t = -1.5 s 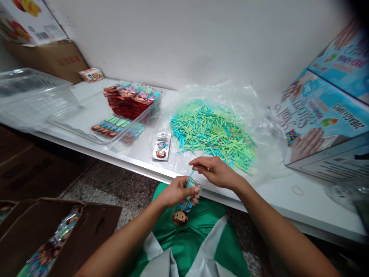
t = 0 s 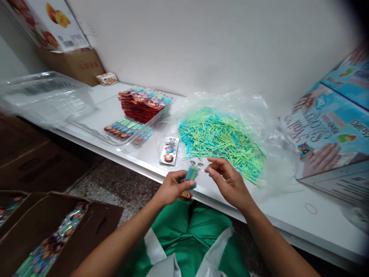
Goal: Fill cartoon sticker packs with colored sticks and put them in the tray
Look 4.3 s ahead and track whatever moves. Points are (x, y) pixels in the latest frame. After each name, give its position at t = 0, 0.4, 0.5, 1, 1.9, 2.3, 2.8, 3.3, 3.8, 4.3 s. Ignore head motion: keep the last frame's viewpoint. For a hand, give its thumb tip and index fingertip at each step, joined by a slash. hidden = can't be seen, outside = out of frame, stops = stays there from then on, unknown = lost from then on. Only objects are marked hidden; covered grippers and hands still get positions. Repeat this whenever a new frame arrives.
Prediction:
cartoon sticker pack: (191, 178) (120, 110) (124, 115) (127, 127) stops
cartoon sticker pack: (170, 151) (170, 151) (170, 151) (170, 151) (170, 148) (200, 184) (199, 184) (196, 185) stops
bunch of green and blue sticks: hidden hidden hidden hidden hidden hidden hidden hidden (233, 148) (239, 141)
left hand: (196, 183)/(195, 179) (128, 113)/(121, 105) (129, 119)/(123, 109) (133, 99)/(131, 98) (165, 141)/(164, 141) (206, 172)/(206, 172) (208, 172)/(204, 174) (206, 173)/(203, 177) (205, 172)/(203, 175) (204, 171)/(203, 174)
right hand: (211, 171)/(208, 160) (212, 167)/(208, 161) (209, 169)/(205, 164) (208, 170)/(203, 168) (220, 184)/(214, 179) (203, 182)/(202, 187) (248, 182)/(242, 179) (229, 162)/(224, 160) (229, 149)/(232, 150) (234, 145)/(240, 133)

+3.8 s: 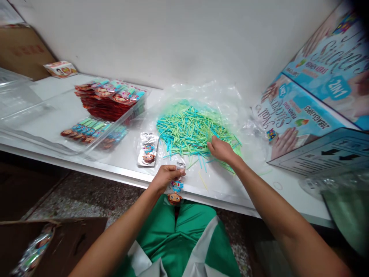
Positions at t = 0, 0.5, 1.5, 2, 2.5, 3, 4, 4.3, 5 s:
bunch of green and blue sticks: (212, 141) (217, 133) (201, 159) (201, 161) (202, 160) (202, 158) (189, 174) (189, 176) (187, 181)
left hand: (185, 171)/(184, 174) (184, 170)/(184, 173) (182, 170)/(183, 172) (182, 170)/(183, 171) (181, 170)/(183, 171) (182, 169)/(184, 170) (186, 180)/(185, 183) (185, 180)/(185, 182) (183, 184)/(185, 180)
right hand: (208, 143)/(211, 143) (212, 138)/(217, 126) (198, 159)/(195, 158) (198, 161)/(194, 159) (199, 160)/(196, 160) (199, 160)/(196, 162) (189, 181)/(185, 177) (189, 184)/(186, 184) (190, 189)/(184, 170)

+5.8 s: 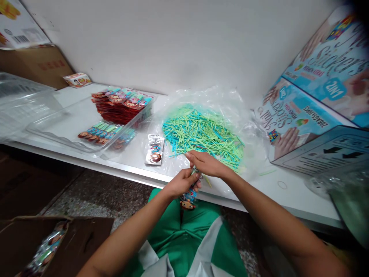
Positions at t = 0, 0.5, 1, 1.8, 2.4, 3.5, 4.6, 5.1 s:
cartoon sticker pack: (190, 192) (190, 193) (192, 192) (192, 196) (192, 198) (190, 197) (186, 173) (108, 118)
bunch of green and blue sticks: (194, 172) (192, 169) (194, 170) (194, 174) (195, 177) (194, 181) (186, 172) (108, 111)
left hand: (202, 174)/(201, 180) (196, 173)/(198, 179) (197, 172)/(197, 176) (197, 173)/(199, 176) (198, 175)/(200, 179) (197, 176)/(199, 178) (188, 179)/(189, 175) (119, 123)/(113, 114)
right hand: (189, 154)/(188, 162) (196, 166)/(196, 169) (200, 169)/(197, 167) (198, 168)/(194, 162) (198, 169)/(194, 165) (197, 172)/(194, 171) (198, 166)/(198, 150) (200, 157)/(200, 146)

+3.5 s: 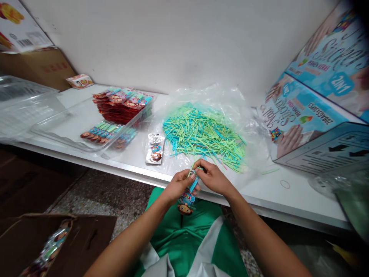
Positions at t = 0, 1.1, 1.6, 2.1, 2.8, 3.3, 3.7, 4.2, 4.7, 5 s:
cartoon sticker pack: (189, 195) (184, 172) (96, 115) (98, 126) (109, 131) stops
cartoon sticker pack: (155, 148) (155, 148) (155, 148) (155, 148) (155, 148) (155, 148) (156, 149) (181, 166) (156, 142) (149, 140)
bunch of green and blue sticks: (193, 180) (184, 171) (97, 109) (103, 122) (114, 127) (111, 127) stops
left hand: (196, 175)/(198, 177) (187, 178)/(188, 174) (117, 123)/(111, 113) (106, 122)/(97, 115) (110, 136)/(116, 129) unknown
right hand: (196, 170)/(193, 170) (196, 165)/(196, 149) (199, 156)/(199, 145) (198, 155)/(198, 149) (196, 160)/(194, 157) (192, 160)/(190, 157) (199, 168)/(196, 165) (192, 169)/(191, 166) (192, 164)/(189, 166) (196, 165)/(194, 165)

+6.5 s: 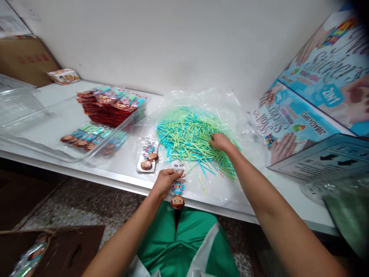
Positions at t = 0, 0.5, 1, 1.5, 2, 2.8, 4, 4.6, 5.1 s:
cartoon sticker pack: (178, 187) (177, 187) (177, 187) (178, 188) (177, 188) (177, 188) (181, 196) (175, 187) (175, 186)
bunch of mostly green sticks: hidden (218, 142) (221, 147) (208, 165) (205, 167) (207, 166) (194, 171) (192, 176) (192, 177)
left hand: (184, 172)/(184, 174) (183, 173)/(183, 174) (183, 173)/(183, 174) (183, 174)/(183, 174) (182, 174)/(183, 173) (183, 175)/(184, 175) (191, 179)/(192, 178) (188, 182)/(187, 187) (188, 183)/(189, 184)
right hand: (210, 142)/(213, 143) (214, 140)/(213, 142) (215, 151)/(210, 154) (204, 166)/(201, 165) (202, 167)/(200, 168) (204, 165)/(201, 169) (191, 174)/(193, 179) (191, 185)/(186, 183) (191, 186)/(188, 184)

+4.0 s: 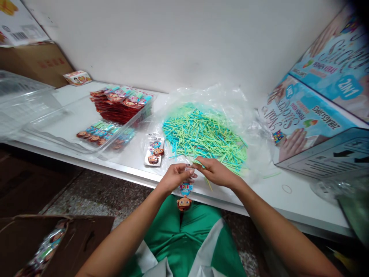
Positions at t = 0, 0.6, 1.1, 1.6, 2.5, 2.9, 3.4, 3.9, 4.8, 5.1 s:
cartoon sticker pack: (185, 188) (180, 179) (180, 178) (184, 178) (184, 178) (190, 179) (186, 197) (194, 191) (185, 190) (185, 191)
bunch of mostly green sticks: (198, 164) (196, 168) (196, 169) (196, 171) (197, 175) (195, 176) (196, 172) (199, 169) (190, 168) (190, 170)
left hand: (195, 171)/(196, 171) (193, 175)/(191, 179) (192, 175)/(193, 177) (193, 177)/(194, 180) (192, 178)/(191, 180) (194, 179)/(190, 181) (200, 178)/(199, 182) (208, 171)/(205, 175) (194, 169)/(197, 173) (194, 171)/(196, 175)
right hand: (195, 167)/(197, 172) (195, 176)/(190, 175) (195, 177)/(193, 176) (195, 179)/(195, 178) (197, 182)/(196, 181) (201, 185)/(194, 167) (198, 177)/(192, 170) (190, 143)/(187, 150) (197, 165)/(194, 167) (196, 167)/(195, 168)

